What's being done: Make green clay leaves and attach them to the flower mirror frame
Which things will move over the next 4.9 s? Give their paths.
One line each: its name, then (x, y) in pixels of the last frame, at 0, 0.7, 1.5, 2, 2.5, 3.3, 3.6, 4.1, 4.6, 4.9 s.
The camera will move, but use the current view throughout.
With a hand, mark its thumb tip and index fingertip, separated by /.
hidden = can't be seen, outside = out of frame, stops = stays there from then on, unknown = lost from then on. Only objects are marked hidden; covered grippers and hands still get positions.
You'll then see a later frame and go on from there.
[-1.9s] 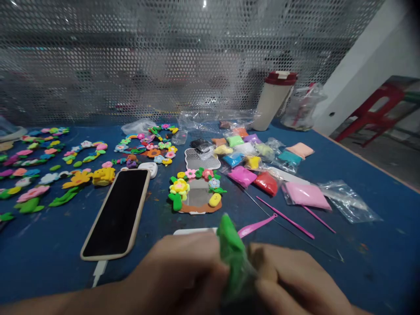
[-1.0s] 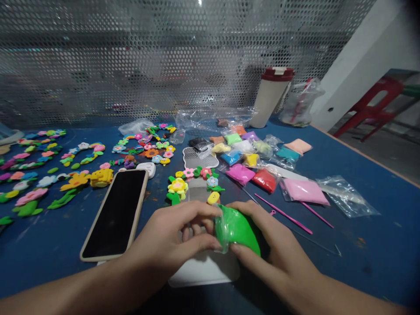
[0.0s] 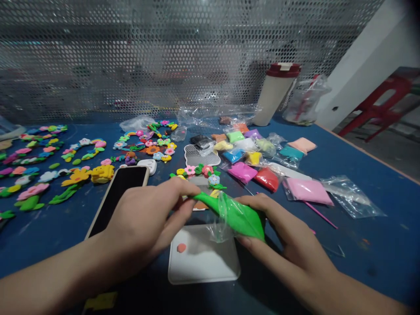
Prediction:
clear bag of green clay: (238, 219) (232, 222) (232, 224) (227, 240) (237, 223) (229, 244) (229, 249) (226, 256) (237, 219) (230, 251)
lump of green clay: (203, 199) (195, 212) (192, 212) (201, 232) (198, 218) (204, 237) (192, 232) (191, 233) (193, 221) (193, 240)
left hand: (191, 203)/(199, 196) (184, 209)/(205, 216) (206, 212)/(203, 215) (214, 233)/(215, 237) (205, 218)/(207, 212) (223, 244)/(221, 245) (222, 248)/(208, 247) (226, 247)/(219, 254) (225, 227)/(208, 238) (221, 238)/(201, 255)
right hand: (244, 234)/(235, 209) (238, 236)/(231, 215) (238, 235)/(229, 219) (221, 254)/(210, 225) (239, 229)/(226, 207) (232, 253)/(215, 218) (232, 262)/(213, 223) (224, 266)/(209, 217) (230, 234)/(229, 207) (228, 232)/(222, 235)

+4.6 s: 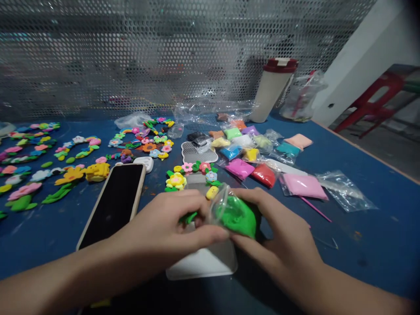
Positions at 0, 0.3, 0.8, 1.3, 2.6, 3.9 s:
clear bag of green clay: (234, 214) (227, 246) (228, 242) (236, 251) (217, 238) (303, 158)
lump of green clay: (190, 217) (190, 236) (188, 210) (192, 219) (188, 218) (184, 199)
left hand: (222, 222)/(205, 234) (218, 233)/(198, 250) (212, 213)/(209, 224) (213, 216)/(212, 230) (218, 221)/(221, 228) (205, 202)/(197, 201)
right hand: (227, 230)/(226, 202) (225, 227)/(219, 230) (229, 214)/(227, 226) (232, 216)/(230, 231) (225, 222)/(225, 227) (306, 132)/(302, 127)

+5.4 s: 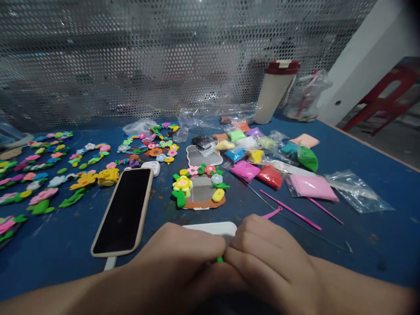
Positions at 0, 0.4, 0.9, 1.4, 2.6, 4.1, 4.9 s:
lump of green clay: (220, 260) (220, 225) (224, 209) (221, 231) (232, 193) (223, 213) (219, 215)
left hand: (243, 276)/(216, 295) (228, 230)/(211, 257) (225, 224)/(225, 235) (229, 247)/(221, 258) (233, 229)/(222, 240) (216, 221)/(209, 249) (220, 212)/(211, 237)
right hand: (249, 265)/(229, 272) (237, 229)/(244, 249) (243, 186)/(248, 187) (221, 230)/(229, 238) (266, 172)/(263, 193) (251, 177)/(255, 192) (228, 220)/(221, 214)

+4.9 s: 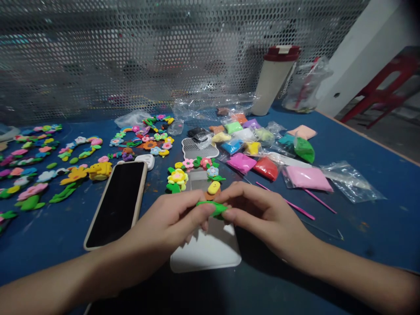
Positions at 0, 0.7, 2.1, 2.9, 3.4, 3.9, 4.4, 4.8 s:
lump of green clay: (213, 207) (190, 206) (194, 245) (187, 202) (186, 215) (185, 231) (182, 217) (181, 230)
small green clay leaf: hidden (222, 217) hidden (228, 203) (229, 211) (231, 220) (225, 213) (228, 216)
left hand: (213, 204)/(205, 229) (213, 205)/(195, 215) (222, 259)/(209, 267) (208, 196)/(203, 206) (203, 202)/(211, 211) (208, 197)/(209, 223) (204, 211)/(212, 215) (217, 231)/(214, 223)
right hand: (221, 212)/(215, 206) (224, 230)/(216, 215) (226, 258)/(220, 260) (229, 207)/(214, 200) (222, 209)/(216, 212) (225, 206)/(239, 229) (223, 213)/(226, 224) (222, 220)/(222, 229)

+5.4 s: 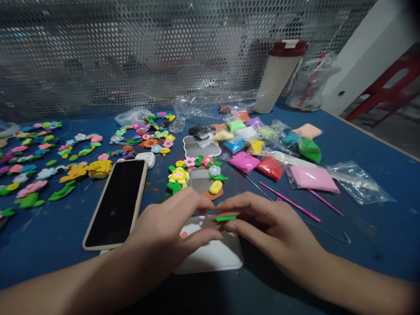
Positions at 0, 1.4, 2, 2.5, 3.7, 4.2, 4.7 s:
lump of green clay: hidden hidden hidden (182, 234) (181, 204) (184, 199) hidden
small green clay leaf: (225, 219) (214, 213) (229, 223) (224, 230) (234, 223) (236, 215) (232, 221)
left hand: (218, 232)/(215, 210) (208, 213)/(207, 209) (228, 240)/(227, 230) (224, 232)/(217, 247) (195, 198)/(206, 193) (195, 198)/(207, 195) (201, 201)/(210, 210)
right hand: (226, 223)/(216, 215) (218, 234)/(203, 213) (220, 231)/(231, 236) (226, 229)/(220, 228) (224, 228)/(222, 230) (229, 218)/(226, 229) (225, 224)/(225, 234)

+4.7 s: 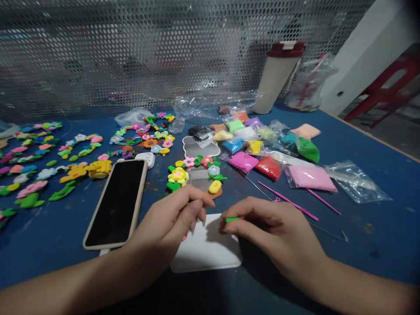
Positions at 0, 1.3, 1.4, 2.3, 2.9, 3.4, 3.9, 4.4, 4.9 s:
small green clay leaf: (231, 220) (210, 216) (209, 213) (217, 222) (209, 216) (207, 215) (216, 232) (228, 224) (225, 231)
left hand: (200, 200)/(209, 209) (196, 218)/(206, 205) (195, 215)/(204, 206) (214, 225)/(205, 217) (207, 221)/(199, 219) (201, 219)/(197, 218) (207, 235)/(192, 239) (199, 236)/(196, 248) (224, 237)/(228, 218)
right hand: (224, 223)/(224, 232) (219, 233)/(200, 206) (220, 236)/(204, 201) (216, 231)/(204, 215) (220, 229)/(202, 208) (224, 233)/(205, 210) (211, 239)/(206, 225) (217, 232)/(216, 231) (215, 240)/(213, 239)

